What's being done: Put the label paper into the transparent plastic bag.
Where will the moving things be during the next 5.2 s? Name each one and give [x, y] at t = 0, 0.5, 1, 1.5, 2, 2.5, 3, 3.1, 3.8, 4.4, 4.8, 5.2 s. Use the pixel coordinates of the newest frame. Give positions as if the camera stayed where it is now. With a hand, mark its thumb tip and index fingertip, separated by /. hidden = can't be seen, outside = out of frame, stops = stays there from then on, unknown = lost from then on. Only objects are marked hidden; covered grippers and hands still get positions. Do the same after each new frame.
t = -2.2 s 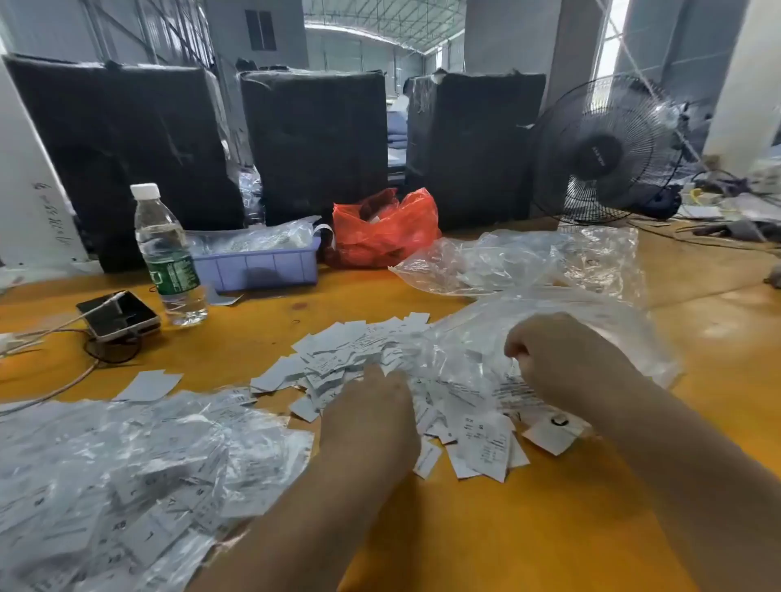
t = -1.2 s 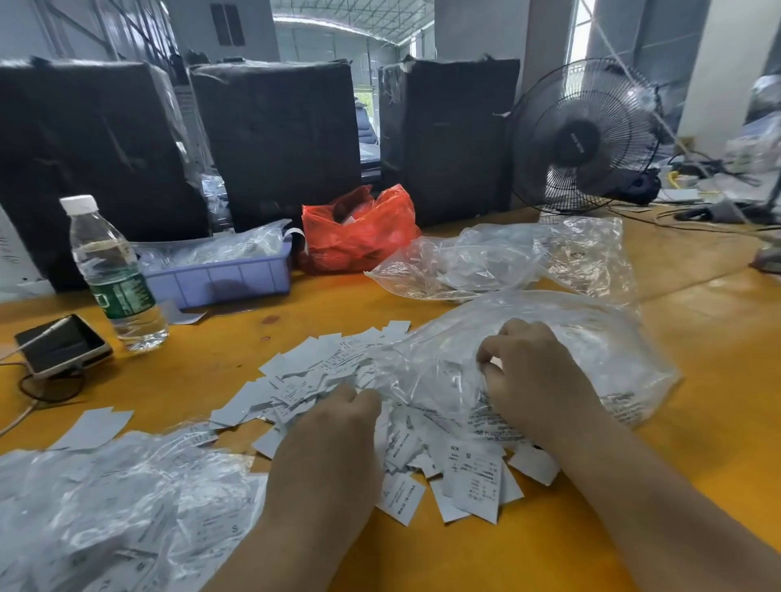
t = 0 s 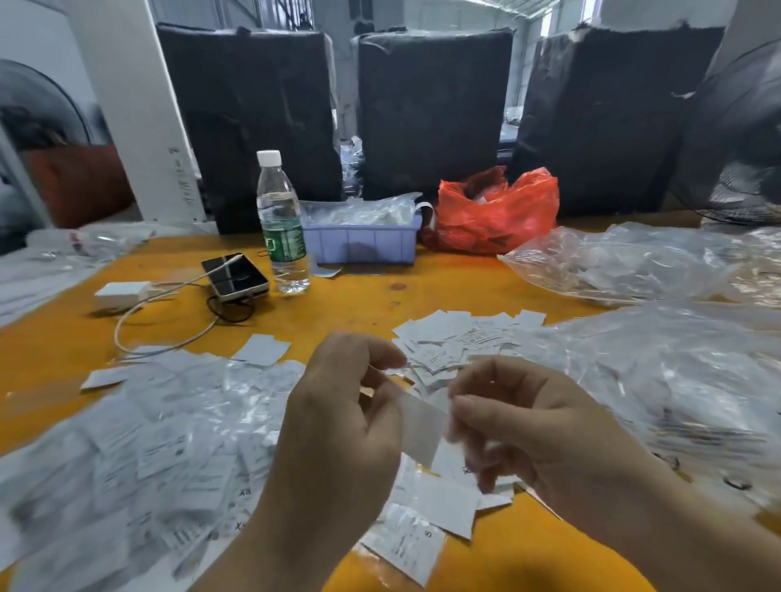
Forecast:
white XL paper label: [419, 427] [417, 415] [444, 425] [436, 401] [453, 380] [468, 368] [466, 377] [448, 398] [453, 407] [453, 403] [455, 421] [450, 450]
small transparent plastic bag: [436, 411] [436, 415] [436, 413] [445, 424] [453, 428] [441, 414] [433, 404] [432, 395] [426, 401] [438, 397] [442, 405] [436, 417]
left hand: [385, 384]/[415, 367] [387, 376]/[406, 363] [415, 385]/[426, 371] [492, 439]/[478, 401] [452, 402]/[457, 415] [453, 393]/[435, 407] [434, 393]/[405, 364] [448, 402]/[415, 367] [409, 382]/[412, 357] [414, 392]/[437, 413] [437, 394]/[438, 411] [439, 396]/[452, 416]
right hand: [448, 415]/[451, 406] [445, 433]/[441, 434] [439, 437]/[431, 416] [456, 411]/[441, 420] [465, 385]/[443, 397] [481, 376]/[460, 383] [490, 390]/[467, 391] [459, 409]/[434, 408] [452, 408]/[447, 420] [471, 408]/[459, 416] [451, 415]/[446, 432] [439, 432]/[443, 452]

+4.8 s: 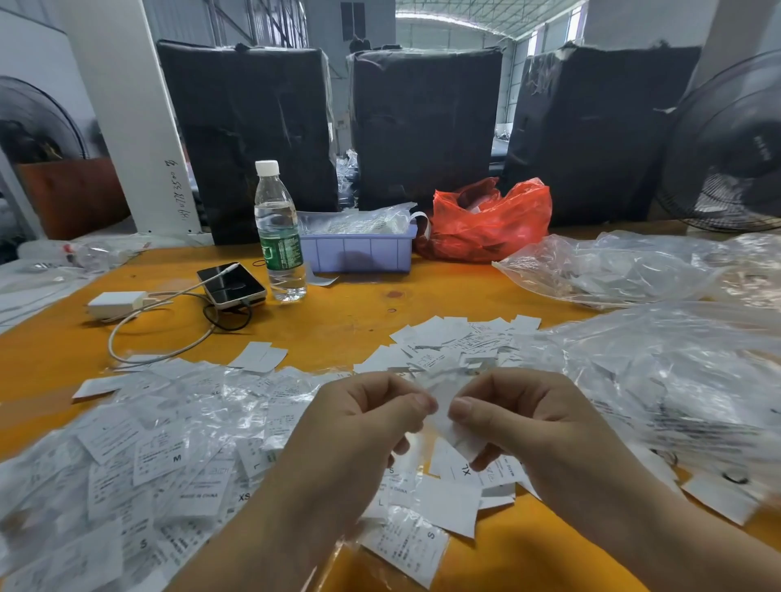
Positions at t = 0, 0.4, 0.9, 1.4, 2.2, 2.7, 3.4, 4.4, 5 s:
white XL paper label: [456, 417] [453, 446] [467, 384] [478, 394] [466, 392] [480, 376] [486, 385] [493, 419] [511, 422]
small transparent plastic bag: [443, 402] [438, 413] [430, 397] [436, 391] [430, 392] [435, 395] [440, 396] [438, 397] [435, 390]
left hand: [437, 392]/[439, 408] [441, 390]/[453, 412] [425, 382]/[422, 387] [439, 388]/[435, 381] [421, 375]/[425, 379] [422, 382]/[430, 380] [421, 376]/[429, 382] [443, 392]/[436, 377] [436, 388]/[436, 368]
right hand: [452, 410]/[447, 429] [441, 427]/[446, 448] [463, 395]/[461, 360] [484, 395]/[460, 394] [468, 389]/[454, 377] [481, 390]/[484, 397] [478, 389]/[478, 382] [494, 436]/[427, 388] [509, 429]/[441, 396]

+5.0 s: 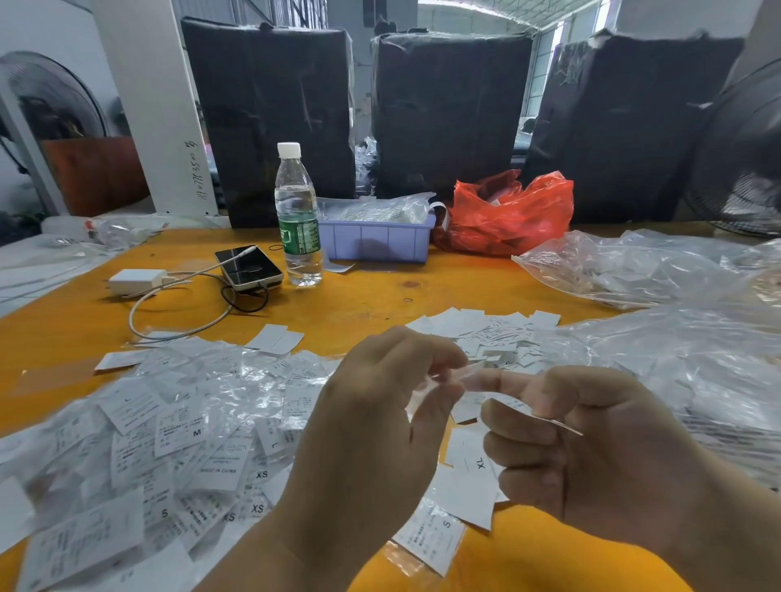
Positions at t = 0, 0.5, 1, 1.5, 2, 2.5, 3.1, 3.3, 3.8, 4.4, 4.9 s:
white XL paper label: [539, 415] [530, 416] [499, 397] [503, 372] [516, 362] [514, 364] [496, 368] [494, 370] [484, 368] [466, 380] [499, 343]
small transparent plastic bag: [461, 378] [473, 395] [435, 366] [446, 381] [463, 389] [468, 398] [470, 402] [470, 403] [473, 408] [459, 406] [453, 391]
left hand: [462, 377]/[463, 357] [480, 396]/[485, 375] [431, 345]/[421, 331] [439, 355]/[442, 354] [459, 365]/[465, 362] [467, 364]/[474, 375] [470, 376]/[474, 392] [475, 382]/[469, 388] [478, 400]/[471, 382] [476, 384]/[470, 378] [454, 384]/[447, 367]
right hand: [537, 422]/[467, 385] [520, 411]/[485, 399] [539, 460]/[471, 376] [493, 387]/[473, 364] [507, 379]/[483, 357] [506, 386]/[480, 358] [482, 389]/[464, 373] [502, 389]/[471, 370] [494, 397]/[467, 383] [486, 405]/[464, 406] [521, 374]/[499, 373]

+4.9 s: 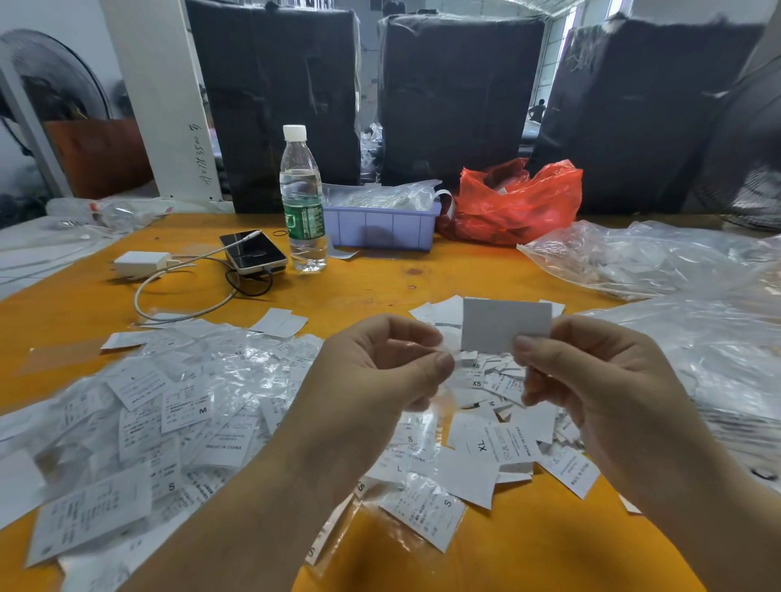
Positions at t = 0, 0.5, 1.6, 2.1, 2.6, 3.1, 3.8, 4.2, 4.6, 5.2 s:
white XL paper label: [505, 326] [503, 349] [516, 366] [524, 365] [517, 376] [503, 379] [487, 392] [490, 379] [488, 379] [515, 370]
small transparent plastic bag: [458, 372] [440, 355] [472, 386] [472, 385] [483, 400] [474, 399] [459, 378] [463, 371] [463, 371] [484, 354]
left hand: [459, 365]/[452, 349] [442, 340]/[424, 314] [474, 366]/[477, 366] [473, 362]/[474, 367] [487, 385]/[491, 383] [482, 390]/[478, 371] [465, 369]/[458, 353] [473, 363]/[465, 363] [481, 372]/[471, 374] [471, 314]/[490, 394]
right hand: [526, 357]/[503, 356] [519, 371]/[498, 373] [532, 382]/[521, 395] [542, 380]/[541, 394] [530, 387]/[530, 406] [515, 394]/[505, 406] [488, 410]/[461, 415] [480, 397]/[455, 402] [475, 399]/[466, 415] [499, 362]/[489, 367]

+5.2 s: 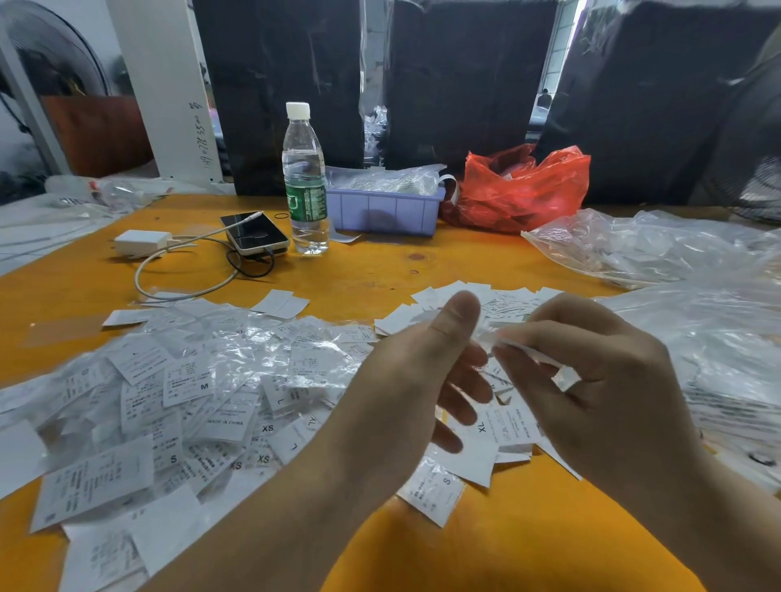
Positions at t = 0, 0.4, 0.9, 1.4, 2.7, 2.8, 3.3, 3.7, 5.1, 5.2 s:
white XL paper label: [519, 350] [494, 366] [477, 344] [483, 343] [487, 339] [488, 338] [487, 348] [479, 357] [492, 329] [491, 329]
small transparent plastic bag: [488, 334] [452, 314] [448, 304] [451, 298] [454, 287] [453, 288] [453, 300] [442, 311] [464, 286] [464, 286]
left hand: [477, 290]/[493, 373] [452, 344]/[462, 353] [445, 326]/[458, 343] [456, 325]/[460, 351] [479, 318]/[475, 355] [479, 320]/[473, 358] [478, 334]/[483, 363] [485, 326]/[484, 374] [471, 312]/[497, 377] [475, 320]/[498, 375]
right hand: [503, 342]/[492, 348] [492, 383]/[463, 336] [481, 385]/[462, 373] [495, 356]/[474, 372] [502, 348]/[485, 379] [504, 348]/[482, 376] [496, 357]/[481, 383] [495, 364]/[487, 398] [493, 347]/[483, 366] [514, 336]/[484, 360]

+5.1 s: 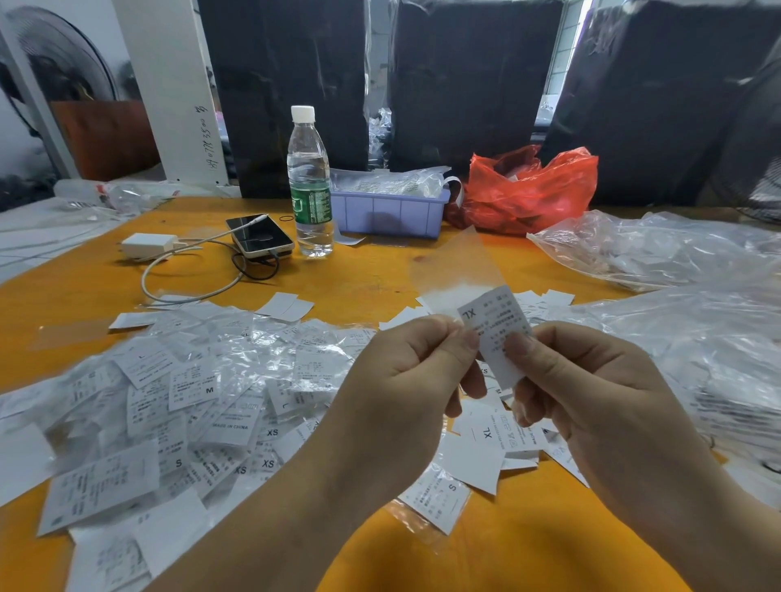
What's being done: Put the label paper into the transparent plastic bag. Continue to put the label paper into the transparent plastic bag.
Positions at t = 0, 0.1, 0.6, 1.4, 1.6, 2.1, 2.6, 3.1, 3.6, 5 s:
white XL paper label: [499, 334] [499, 335] [497, 334] [476, 323] [475, 324] [327, 353] hidden hidden hidden hidden
small transparent plastic bag: [471, 290] [470, 291] [470, 305] [481, 325] [477, 326] [328, 351] hidden hidden hidden hidden
white XL paper label: [477, 426] [477, 426] [477, 426] [477, 426] [477, 426] [477, 426] [477, 426] [477, 426] [487, 405] [570, 453]
left hand: [478, 317]/[504, 384] [482, 325]/[505, 381] [492, 348]/[511, 383] [480, 340]/[478, 372] [491, 341]/[482, 375] [330, 330]/[314, 347] [407, 344]/[404, 318] [494, 450]/[484, 415] [469, 402]/[476, 409] [518, 434]/[545, 440]
right hand: [500, 353]/[490, 371] [522, 342]/[491, 365] [515, 346]/[488, 343] [496, 360]/[507, 390] [488, 368]/[502, 390] [486, 395]/[484, 390] [481, 420]/[490, 405] [503, 401]/[508, 412] [504, 366]/[486, 341] [671, 361]/[638, 345]

